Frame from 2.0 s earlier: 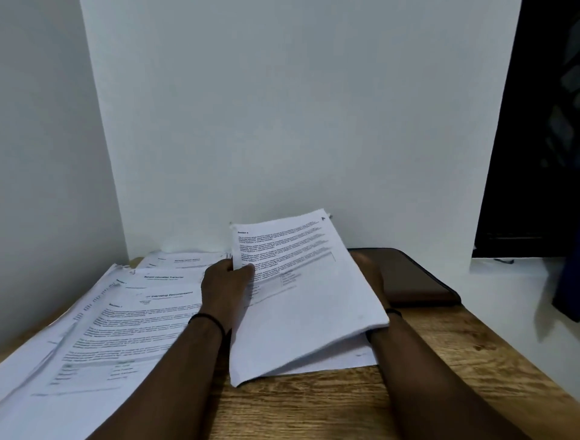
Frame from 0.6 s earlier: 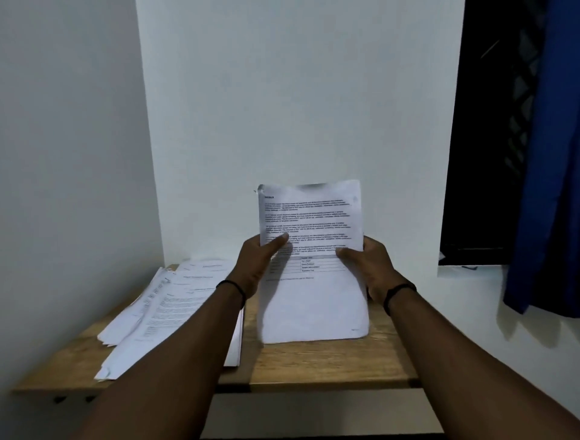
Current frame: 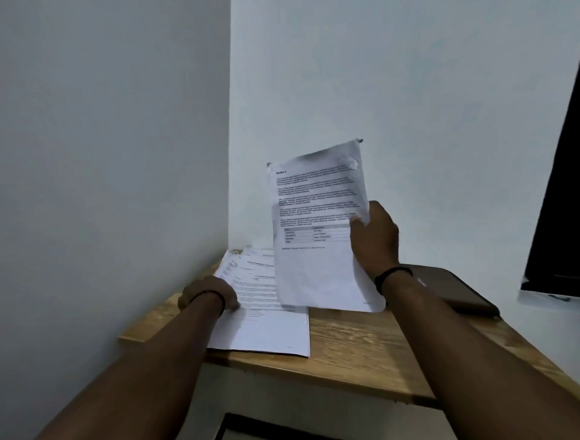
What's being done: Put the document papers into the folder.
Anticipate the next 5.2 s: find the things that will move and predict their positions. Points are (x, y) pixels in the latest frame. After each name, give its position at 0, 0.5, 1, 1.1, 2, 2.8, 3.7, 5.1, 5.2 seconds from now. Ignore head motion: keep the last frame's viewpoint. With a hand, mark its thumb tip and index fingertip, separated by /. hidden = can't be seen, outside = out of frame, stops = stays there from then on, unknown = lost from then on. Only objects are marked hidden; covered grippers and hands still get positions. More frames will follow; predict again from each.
thin sheaf of printed papers: (323, 231) (359, 229) (399, 222) (402, 221) (397, 277) (363, 159) hidden hidden hidden
thick stack of titled documents: (258, 307) (271, 295) (321, 204) (321, 204) (352, 225) (356, 244) (360, 254) (257, 299) (256, 300)
left hand: (241, 309)/(216, 291) (249, 273)/(238, 270) (291, 207)/(297, 196) (293, 208)/(298, 196) (316, 223)/(313, 212) (319, 232)/(313, 229) (336, 231)/(332, 226) (225, 287)/(218, 287) (226, 287)/(218, 288)
right hand: (359, 215)/(359, 218) (396, 221)/(398, 214) (423, 229)/(421, 216) (417, 227)/(415, 213) (403, 211)/(389, 212) (404, 217)/(391, 217) (376, 244)/(380, 234) (298, 289)/(300, 297) (297, 288)/(300, 296)

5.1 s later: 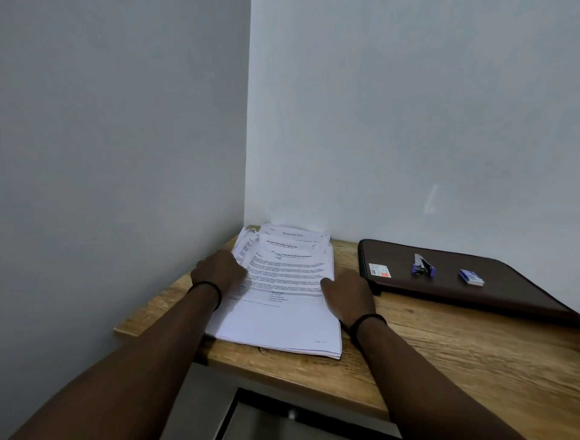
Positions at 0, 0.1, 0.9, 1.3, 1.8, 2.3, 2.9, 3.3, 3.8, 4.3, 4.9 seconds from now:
thick stack of titled documents: (281, 292) (280, 293) (294, 283) stops
brown and black zippered folder: (458, 277) (458, 277) (458, 277) (458, 277) (457, 284) (544, 339) (559, 343) (558, 327) stops
small blue and silver stapler: (422, 266) (422, 266) (422, 266) (422, 266) (422, 266) (422, 266) (505, 293) (468, 281) (372, 267) (374, 261) (380, 264)
small blue and white staple box: (471, 278) (471, 278) (471, 278) (471, 278) (471, 278) (471, 278) hidden hidden hidden hidden (399, 259)
left hand: (242, 272)/(233, 271) (242, 271)/(233, 272) (315, 261)/(303, 248) (408, 278)/(376, 260) (426, 285)/(392, 285) (464, 307)/(446, 279) (529, 299)/(493, 293) (482, 286)/(459, 287) (385, 270)/(364, 267) (369, 260)/(363, 253) (370, 262)/(379, 262)
right hand: (329, 280)/(332, 289) (327, 278)/(332, 288) (377, 269)/(371, 279) (462, 281)/(459, 292) (439, 287)/(459, 303) (505, 310)/(508, 324) (526, 319)/(544, 312) (521, 314)/(516, 314) (411, 287)/(409, 285) (394, 275)/(393, 274) (407, 260)/(406, 261)

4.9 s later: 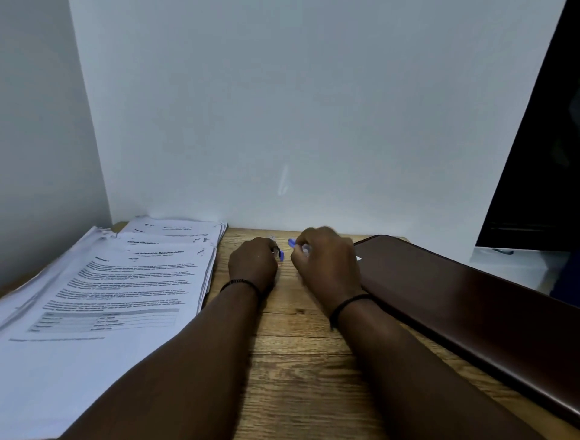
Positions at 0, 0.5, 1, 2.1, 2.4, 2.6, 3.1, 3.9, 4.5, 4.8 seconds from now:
brown and black zippered folder: (471, 304) (471, 304) (471, 304) (471, 304) (471, 304) (471, 304) (471, 311) (452, 321) (436, 308) (467, 344)
small blue and silver stapler: (277, 252) (283, 244) (281, 238) (264, 237) (264, 237) (259, 238) stops
small blue and white staple box: (295, 244) (297, 249) (295, 236) (278, 240) stops
left hand: (264, 252)/(276, 250) (275, 252)/(281, 254) (274, 251)/(280, 245) (248, 242)/(260, 235) (248, 241)/(259, 233) (255, 237)/(252, 222) (325, 267)/(315, 268) (343, 263)/(336, 272) (351, 281)/(342, 272) (379, 339)/(362, 311)
right hand: (297, 246)/(297, 247) (302, 243)/(310, 253) (298, 261)/(297, 248) (289, 247)/(280, 241) (290, 246)/(280, 239) (294, 239)/(285, 233) (364, 266)/(368, 268) (366, 277)/(375, 279) (373, 299)/(369, 303) (434, 298)/(450, 348)

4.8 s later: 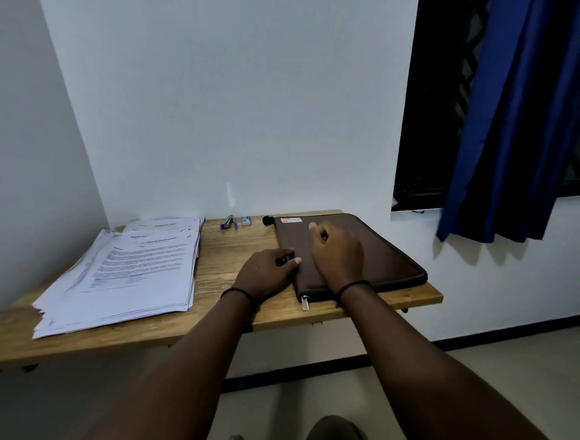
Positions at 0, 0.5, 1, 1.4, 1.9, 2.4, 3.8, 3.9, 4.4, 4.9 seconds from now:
brown and black zippered folder: (343, 251) (332, 245) (330, 243) (329, 242) (328, 243) (328, 242) (317, 236) (315, 236) (297, 241) (312, 247)
left hand: (298, 257)/(292, 248) (299, 276)/(289, 253) (270, 265)/(280, 254) (277, 272)/(285, 261) (279, 279)/(286, 277) (284, 271)/(285, 258) (283, 258)/(285, 239) (278, 258)/(281, 239) (310, 268)/(323, 249) (319, 276)/(325, 248)
right hand: (315, 226)/(322, 247) (311, 236)/(315, 256) (290, 275)/(306, 291) (288, 274)/(300, 279) (286, 272)/(296, 281) (291, 267)/(294, 273) (355, 255)/(359, 264) (364, 253)/(368, 261) (331, 269)/(340, 279) (367, 254)/(375, 265)

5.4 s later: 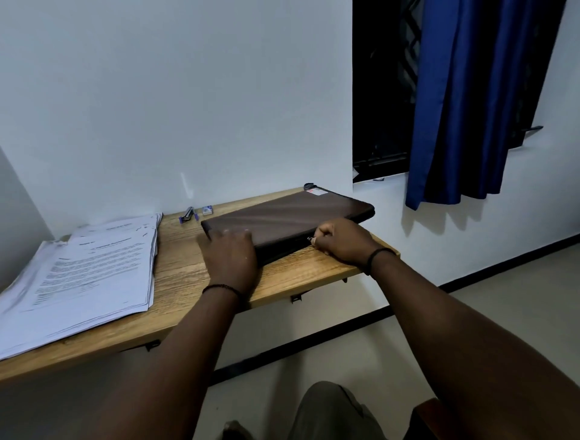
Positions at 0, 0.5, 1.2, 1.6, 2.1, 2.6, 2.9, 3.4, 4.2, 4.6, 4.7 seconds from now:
brown and black zippered folder: (285, 222) (292, 223) (281, 222) (277, 219) (268, 222) (261, 224) (265, 224) (266, 224) (281, 225) stops
left hand: (253, 252)/(247, 243) (282, 241)/(286, 224) (307, 230)/(311, 207) (293, 228)/(305, 212) (330, 239)/(328, 221) (316, 235)/(317, 227) (322, 240)/(321, 229) (259, 219)/(247, 241) (255, 216)/(257, 212) (266, 223)/(242, 227) (272, 225)/(248, 230)
right hand: (313, 239)/(322, 248) (302, 241)/(312, 251) (339, 239)/(347, 247) (355, 231)/(361, 241) (338, 235)/(345, 243) (350, 209)/(346, 209) (354, 204)/(353, 203) (294, 226)/(304, 236) (299, 216)/(310, 218) (311, 210)/(330, 199) (321, 211)/(342, 203)

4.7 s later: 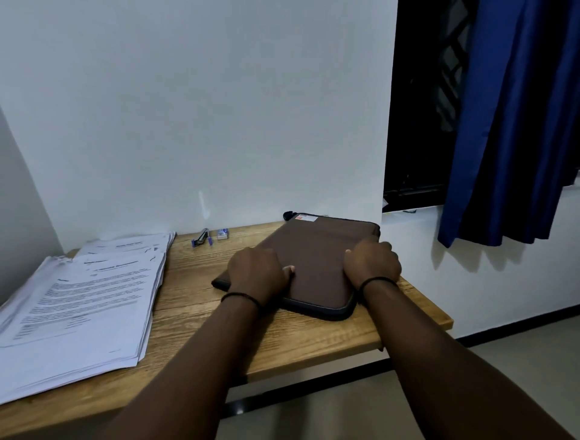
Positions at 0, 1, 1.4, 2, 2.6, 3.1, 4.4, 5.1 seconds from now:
brown and black zippered folder: (306, 259) (282, 245) (288, 258) (292, 261) (307, 257) (311, 255) (331, 280) (329, 278)
left hand: (293, 264)/(266, 267) (234, 242)/(257, 239) (221, 259)/(226, 275) (301, 295)/(290, 275) (278, 291)/(272, 275) (312, 315)/(299, 284) (249, 261)/(251, 260) (270, 255)/(253, 263)
right hand: (350, 251)/(375, 243) (277, 246)/(279, 251) (295, 265)/(301, 267) (309, 270)/(303, 261) (315, 266)/(316, 258) (326, 258)/(323, 258) (286, 269)/(293, 272) (295, 266)/(295, 254)

